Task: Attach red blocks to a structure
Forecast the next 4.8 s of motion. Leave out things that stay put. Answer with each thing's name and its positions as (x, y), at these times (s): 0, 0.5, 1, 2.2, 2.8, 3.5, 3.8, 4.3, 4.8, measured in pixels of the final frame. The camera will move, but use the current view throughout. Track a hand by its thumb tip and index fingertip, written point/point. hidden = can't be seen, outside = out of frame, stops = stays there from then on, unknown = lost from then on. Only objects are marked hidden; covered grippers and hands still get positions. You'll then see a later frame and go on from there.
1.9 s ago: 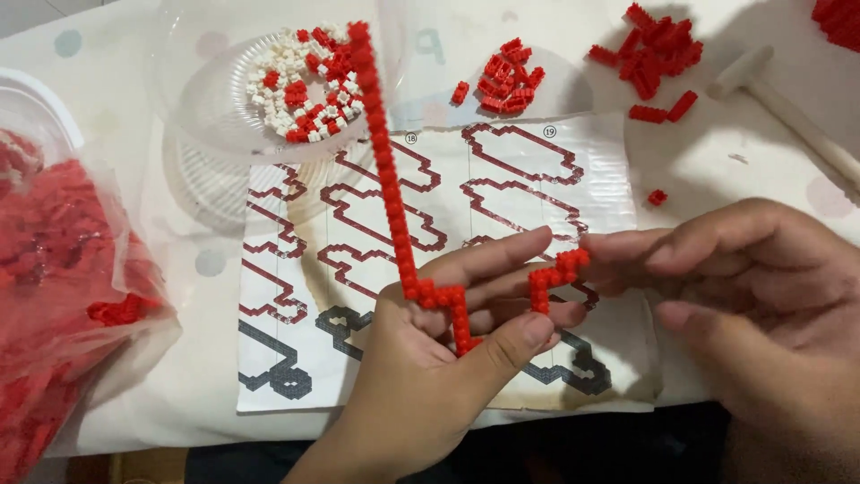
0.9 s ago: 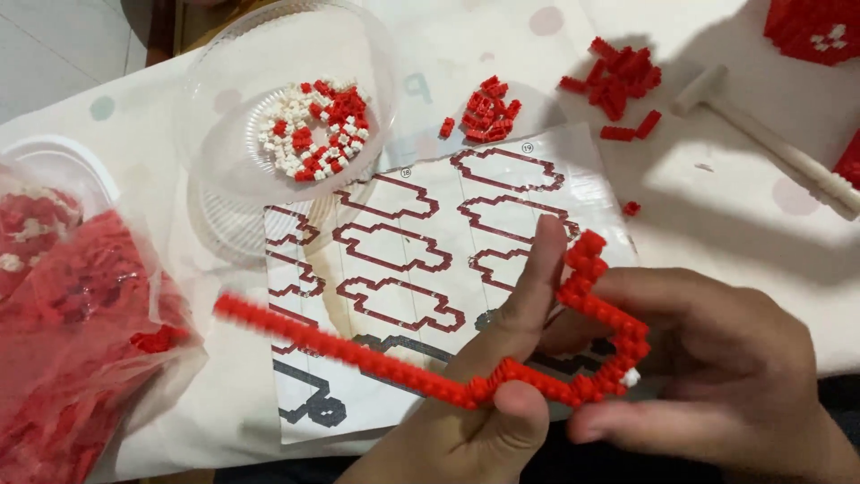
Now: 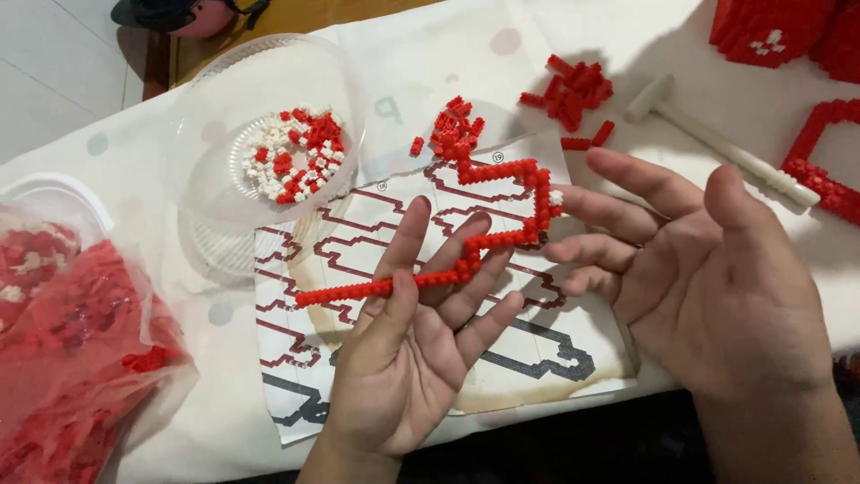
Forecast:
red block frame structure: (465, 269) (465, 271) (464, 274) (405, 377) (352, 342) (355, 350) (352, 350) (352, 375) (400, 338)
long red block: (575, 142) (575, 142) (575, 142) (575, 142) (575, 142) (575, 142) (575, 142) (545, 179) (513, 217)
left hand: (403, 273)/(419, 203) (407, 277)/(422, 208) (412, 281)/(425, 211) (450, 383)/(526, 308) (389, 341)/(442, 316) (435, 341)/(470, 272) (429, 345)/(468, 263) (448, 367)/(494, 295) (472, 371)/(407, 246)
right hand: (721, 169)/(591, 163) (723, 170)/(587, 168) (722, 178)/(581, 176) (525, 458)/(560, 433) outside/(621, 472) (524, 468)/(582, 466) (586, 335)/(609, 319) (579, 147)/(623, 164) (531, 228)/(528, 217)

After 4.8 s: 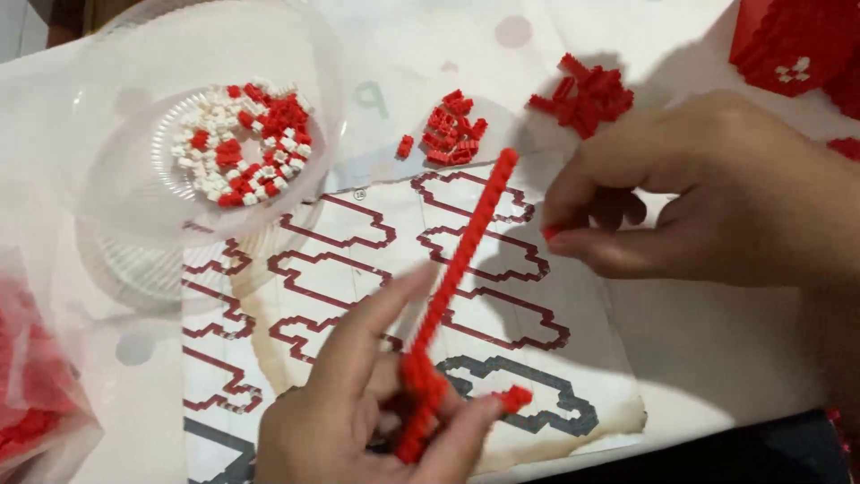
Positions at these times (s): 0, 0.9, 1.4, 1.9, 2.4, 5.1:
red block frame structure: (421, 366) (366, 307) (365, 305) (367, 304) (369, 306) (355, 319)
long red block: (552, 234) (430, 356) (431, 359) (432, 359) (433, 360) hidden
long red block: (622, 156) (622, 156) (622, 156) (622, 156) (622, 156) (586, 172)
left hand: (500, 403)/(430, 259) (433, 367)/(439, 376) (435, 366)/(437, 375) (436, 360)/(437, 375) (438, 360)/(439, 375) (449, 379)/(453, 391)
right hand: (562, 244)/(561, 233) (457, 364)/(472, 359) (465, 362)/(474, 357) (471, 361)/(473, 360) (467, 362)/(483, 360) (590, 167)/(588, 150)

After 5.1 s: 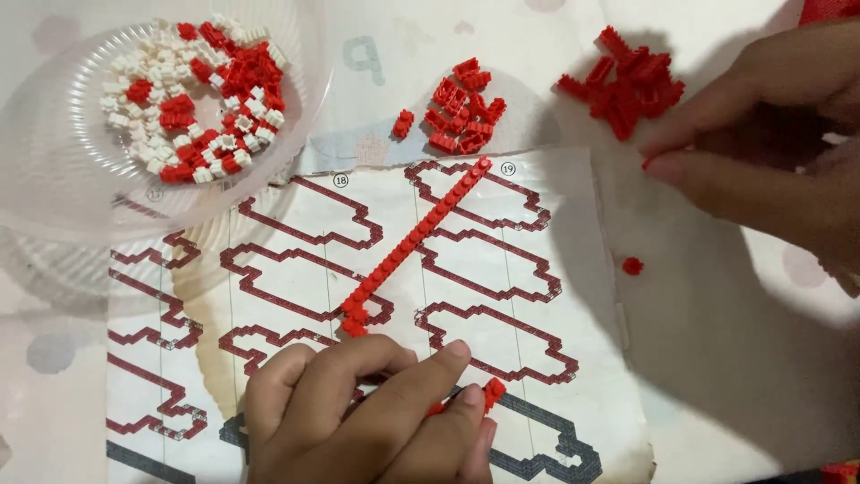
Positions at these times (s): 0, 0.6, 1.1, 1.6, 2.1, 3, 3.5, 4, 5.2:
red block frame structure: (355, 316) (360, 322) (364, 321) (366, 317) (364, 319) (365, 319) (365, 315) (368, 312) (431, 293)
tiny red block: (632, 266) (572, 325) (507, 391) (533, 365) (506, 394) (506, 396) (505, 392) (504, 394) hidden
left hand: (463, 394)/(470, 411) (463, 401)/(464, 431) (471, 401)/(466, 423) (474, 403)/(469, 418) (468, 400)/(467, 418) (471, 399)/(465, 417) (478, 424)/(464, 436) (483, 430)/(460, 436) (539, 434)/(522, 408)
right hand: (642, 156)/(643, 135) (624, 273)/(621, 264) (535, 381)/(522, 385) (531, 374)/(518, 362) (523, 394)/(518, 400) (513, 391)/(514, 396) (504, 377)/(526, 381) (513, 358)/(537, 390) (327, 118)/(350, 120)

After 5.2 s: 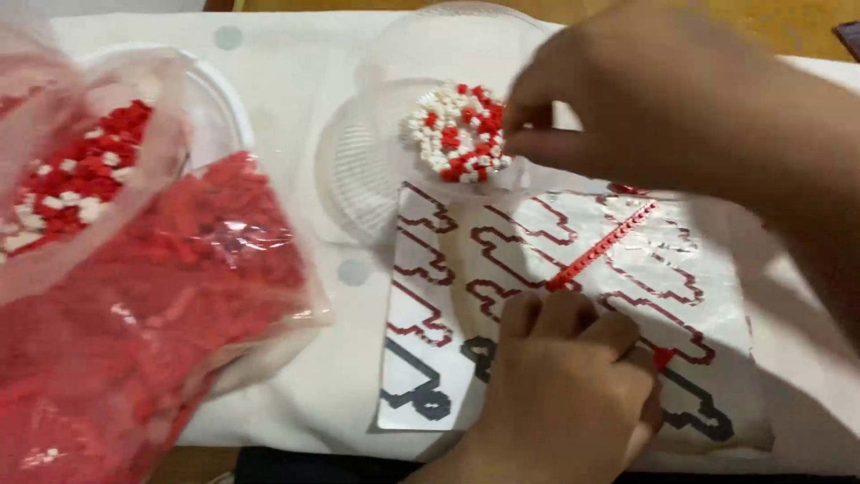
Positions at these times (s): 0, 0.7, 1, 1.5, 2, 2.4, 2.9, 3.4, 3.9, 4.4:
red block frame structure: (559, 281) (554, 276) (548, 294) (513, 311) (524, 306) (527, 302) stops
tiny red block: hidden hidden hidden hidden (685, 336) (681, 345) (652, 361) stops
left hand: (645, 398)/(630, 377) (649, 398)/(628, 364) (625, 386)/(611, 387) (597, 376)/(599, 346) (617, 371)/(617, 349) (617, 364)/(617, 365) (616, 362)/(615, 370) (625, 363)/(614, 371) (603, 358)/(617, 368) (616, 365)/(619, 372)
right hand: (520, 141)/(528, 146) (617, 193)/(619, 194) (708, 321)/(680, 311) (714, 323)/(693, 313) (683, 339)/(662, 328) (679, 343)/(668, 340) (673, 361)/(659, 366) (653, 357)/(664, 363) (649, 352)/(671, 362) (661, 360)/(657, 356)

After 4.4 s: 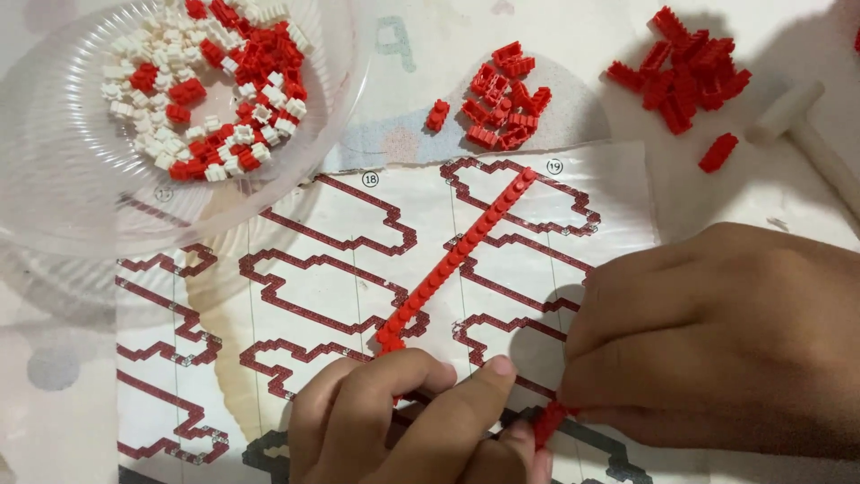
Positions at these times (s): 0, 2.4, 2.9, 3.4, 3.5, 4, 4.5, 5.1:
red block frame structure: (390, 337) (385, 349) (373, 351) (379, 354) (376, 357) (354, 361) (356, 358) (364, 352)
long red block: (718, 152) (718, 152) (718, 152) (718, 152) (718, 152) (729, 167) (560, 432) (526, 440)
tiny red block: (559, 407) (560, 405) (550, 396) (557, 399) (552, 405) (531, 412) (526, 427) hidden
left hand: (512, 422)/(518, 428) (485, 431)/(539, 414) (495, 428)/(550, 395) (485, 435)/(545, 404) (500, 423)/(545, 422) (471, 434)/(512, 434) (503, 438)/(493, 455) (499, 415)/(503, 446)
right hand: (571, 405)/(568, 394) (764, 75)/(714, 84) unknown

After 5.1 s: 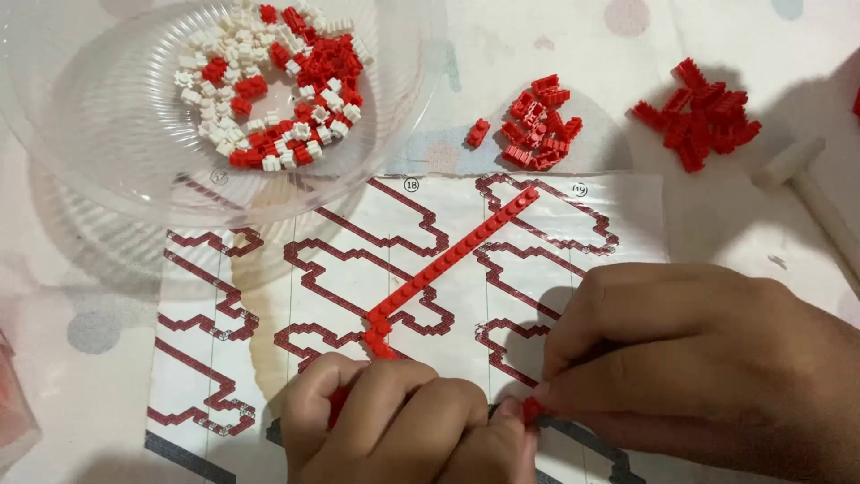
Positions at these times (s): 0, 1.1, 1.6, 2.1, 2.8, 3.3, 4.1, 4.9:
red block frame structure: (378, 325) (365, 344) (354, 332) (339, 337) (358, 328) (358, 323) stops
long red block: hidden hidden (682, 150) (705, 149) (579, 354) (572, 387) (555, 398) hidden
left hand: (502, 396)/(505, 422) (471, 429)/(452, 482) (502, 406)/(500, 418) (374, 410)/(357, 359) (503, 414)/(507, 426) (497, 410)/(508, 421) (495, 409)/(504, 420) (491, 392)/(474, 456)
right hand: (550, 409)/(558, 402) (644, 295)/(636, 310) (678, 162)/(680, 146) (729, 154)/(712, 136) (579, 362)/(567, 340) (584, 415)/(586, 407) (557, 394)/(572, 393) (564, 416)/(565, 365)

